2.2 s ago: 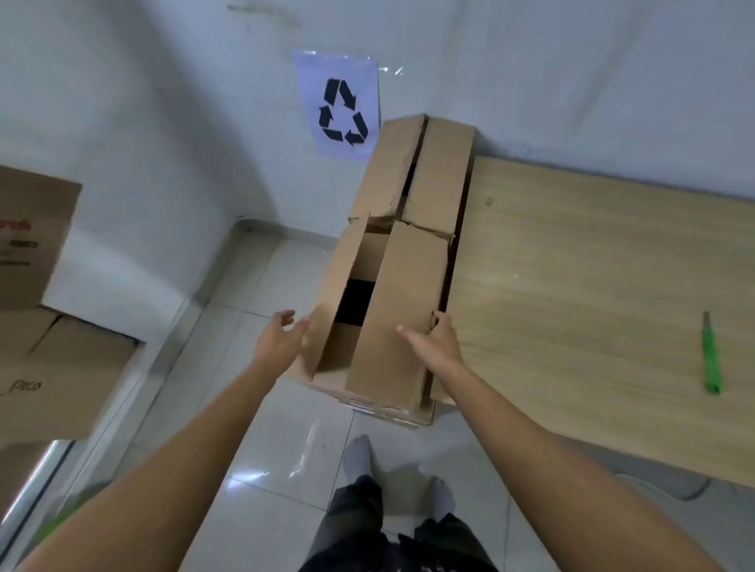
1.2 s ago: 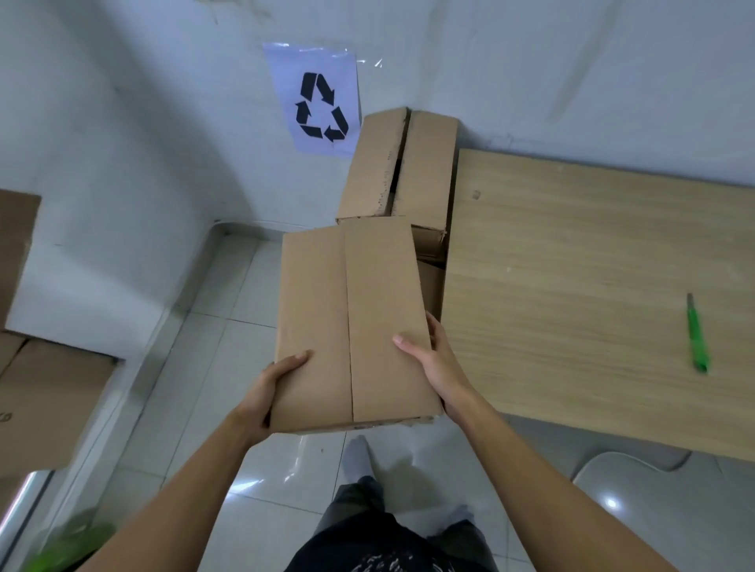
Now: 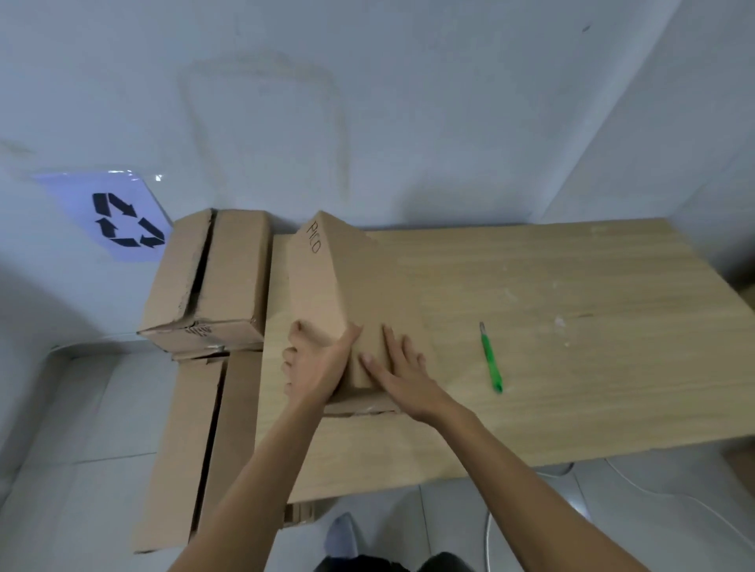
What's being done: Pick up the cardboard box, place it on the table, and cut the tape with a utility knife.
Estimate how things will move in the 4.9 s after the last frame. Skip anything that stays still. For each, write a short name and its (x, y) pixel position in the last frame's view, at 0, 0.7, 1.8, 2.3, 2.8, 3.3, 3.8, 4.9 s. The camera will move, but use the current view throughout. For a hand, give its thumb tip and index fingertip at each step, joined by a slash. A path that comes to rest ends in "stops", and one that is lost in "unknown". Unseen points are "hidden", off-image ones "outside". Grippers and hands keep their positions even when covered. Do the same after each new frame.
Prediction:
brown cardboard box marked PICO: (354, 313) (406, 288) (424, 312) (424, 321) (443, 315) (444, 321) (455, 326) (474, 344)
green utility knife: (491, 359) (491, 359) (491, 269) (457, 290) (515, 287) (519, 307) (491, 284) (420, 291)
left hand: (360, 322)/(297, 324) (412, 334)/(353, 327) (407, 315)/(378, 292) (384, 282)/(354, 250) (400, 294)/(361, 247) (417, 307)/(377, 279) (420, 295)/(388, 265) (396, 290)/(389, 302)
right hand: (359, 354)/(384, 324) (466, 319)/(446, 325) (497, 275)/(491, 282) (457, 294)/(453, 298) (514, 286)/(515, 295) (514, 295)/(512, 302) (489, 283)/(490, 289) (419, 287)/(421, 294)

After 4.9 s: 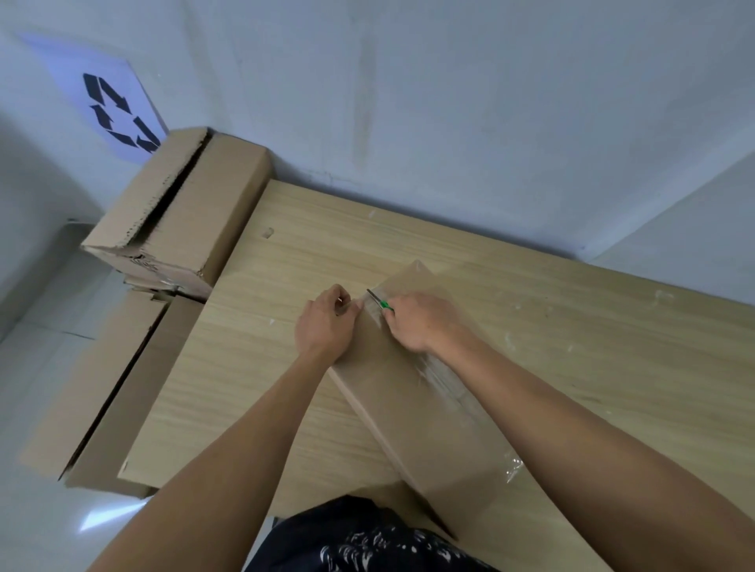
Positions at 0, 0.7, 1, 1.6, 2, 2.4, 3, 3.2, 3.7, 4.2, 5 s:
brown cardboard box marked PICO: (425, 395) (425, 398) (416, 379) (406, 372) (411, 358) (405, 344) (405, 343) (406, 343) (412, 342) stops
green utility knife: (389, 308) (395, 315) (404, 329) (420, 347) (447, 376) (477, 408) (505, 437) (514, 445) (544, 490) (514, 484) (509, 480)
left hand: (360, 297)/(347, 308) (358, 298)/(345, 308) (348, 288)/(335, 300) (395, 322)/(391, 288) (396, 319)/(388, 281) (395, 310)/(387, 274) (394, 309)/(387, 274) (394, 309)/(386, 274) (505, 358)/(510, 330) (515, 390)/(534, 346) (517, 385)/(534, 343)
right hand: (385, 304)/(391, 310) (395, 314)/(406, 320) (407, 324)/(417, 333) (422, 344)/(434, 348) (452, 374)/(462, 378) (482, 403)/(492, 417) (504, 433)/(520, 460) (515, 444)/(530, 470) (531, 450)/(526, 473) (512, 440)/(507, 462) (505, 438)/(502, 459)

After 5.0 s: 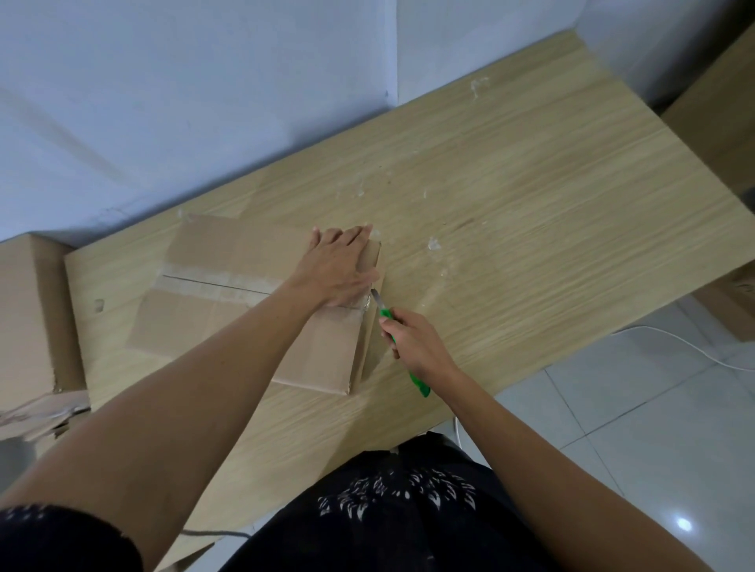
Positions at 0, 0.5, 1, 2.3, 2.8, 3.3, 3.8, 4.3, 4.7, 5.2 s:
brown cardboard box marked PICO: (260, 300) (259, 301) (258, 305) (252, 311) (222, 303) (232, 293) (236, 293) (228, 292) (220, 298) (212, 298)
green utility knife: (403, 348) (392, 358) (393, 377) (360, 364) (354, 328) (363, 360) (360, 344) (332, 385) (384, 370) (339, 339)
left hand: (374, 267)/(368, 220) (375, 274)/(366, 225) (371, 265)/(361, 223) (208, 291)/(187, 255) (201, 320)/(177, 312) (356, 278)/(343, 237) (353, 263)/(347, 228) (353, 264)/(343, 228) (312, 273)/(304, 231) (318, 354)/(298, 323)
right hand: (382, 318)/(386, 338) (374, 330)/(379, 344) (376, 348)/(376, 367) (361, 327)/(359, 341) (361, 298)/(350, 310) (362, 326)/(354, 345) (349, 313)/(350, 336) (318, 357)/(320, 380) (378, 335)/(379, 338) (343, 330)/(340, 339)

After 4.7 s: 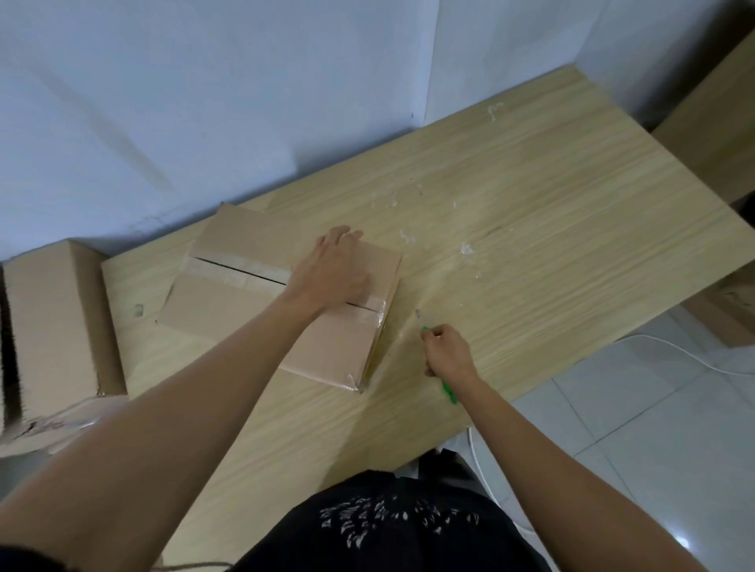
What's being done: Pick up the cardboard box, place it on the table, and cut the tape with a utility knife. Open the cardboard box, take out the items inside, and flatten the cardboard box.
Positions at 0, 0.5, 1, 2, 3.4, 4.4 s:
green utility knife: (439, 362) (405, 330) (391, 329) (409, 338) hidden (427, 315)
left hand: (370, 270)/(359, 233) (379, 347)/(356, 319) (376, 347)/(355, 331) (378, 337)/(352, 333) (264, 400)/(245, 383) (219, 319)/(174, 297)
right hand: (427, 331)/(425, 336) (405, 322)/(400, 332) (397, 323)/(402, 332) (408, 339)/(412, 348) (380, 272)/(382, 233) (287, 315)/(345, 253)

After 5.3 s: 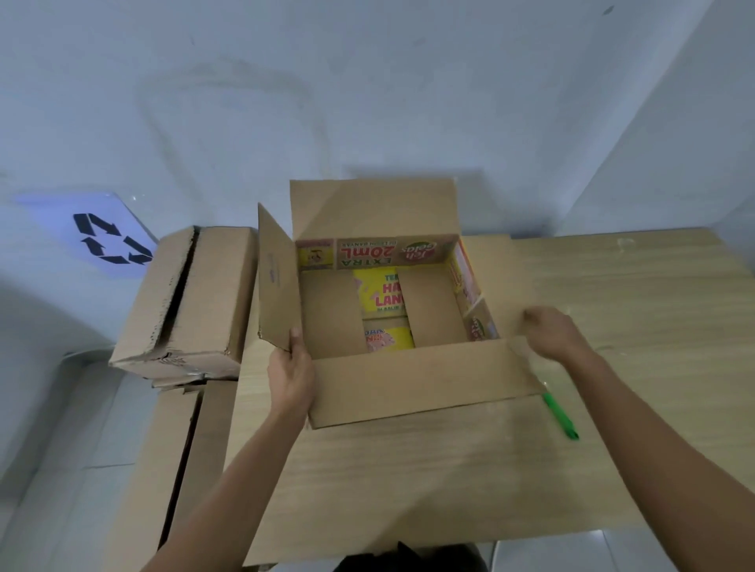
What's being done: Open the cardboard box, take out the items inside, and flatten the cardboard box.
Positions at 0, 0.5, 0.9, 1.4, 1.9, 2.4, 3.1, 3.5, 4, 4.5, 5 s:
brown cardboard box marked PICO: (389, 307) (408, 277) (369, 298) (441, 282) (466, 263) (406, 284) (401, 280) (431, 291) (403, 291) (369, 318) (385, 361)
left hand: (290, 327)/(299, 339) (376, 348)/(345, 297) (214, 285)/(237, 279) (367, 318)/(369, 315) (400, 282)/(400, 276) (420, 308)/(399, 293) (478, 314)/(497, 280) (356, 258)/(342, 208) (285, 264)/(286, 277) (240, 297)/(281, 288) (326, 375)/(304, 381)
right hand: (528, 327)/(526, 321) (352, 262)/(346, 247) (419, 321)/(407, 300) (541, 378)/(546, 351) (435, 316)/(445, 272) (487, 268)/(481, 254) (494, 242)/(472, 258) (524, 330)/(523, 311) (524, 310)/(523, 280) (408, 383)/(385, 347) (410, 412)/(427, 372)

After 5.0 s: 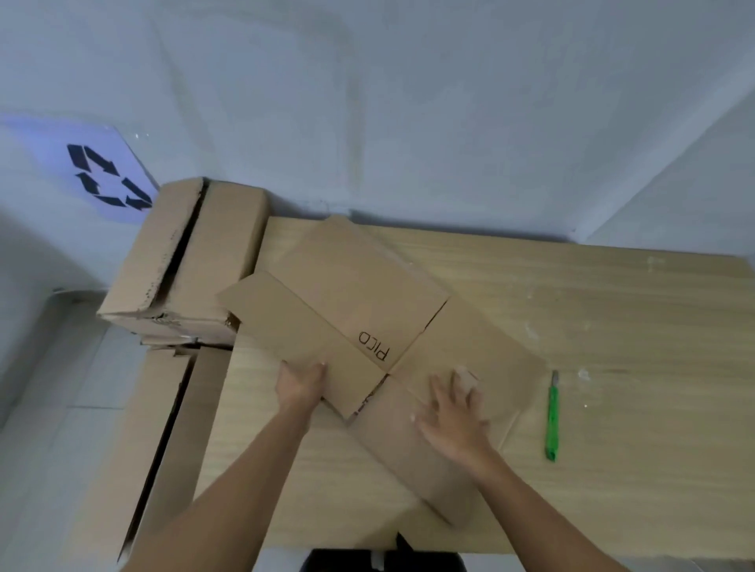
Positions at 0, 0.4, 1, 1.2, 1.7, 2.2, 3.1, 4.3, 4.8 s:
brown cardboard box marked PICO: (389, 354) (379, 357) (374, 336) (372, 341) (420, 365) outside outside outside hidden
left hand: (325, 361)/(302, 362) (340, 341)/(301, 295) (364, 365)/(346, 328) (340, 360)/(314, 330) (345, 349)/(350, 350) (610, 362)/(612, 364) (721, 430)/(683, 394) (323, 517)/(330, 493) (117, 460)/(127, 441)
right hand: (410, 412)/(431, 372) (399, 410)/(398, 373) (400, 367)/(410, 337) (427, 360)/(440, 329) (493, 343)/(488, 362) outside outside (450, 422)/(434, 392) (249, 374)/(246, 351)

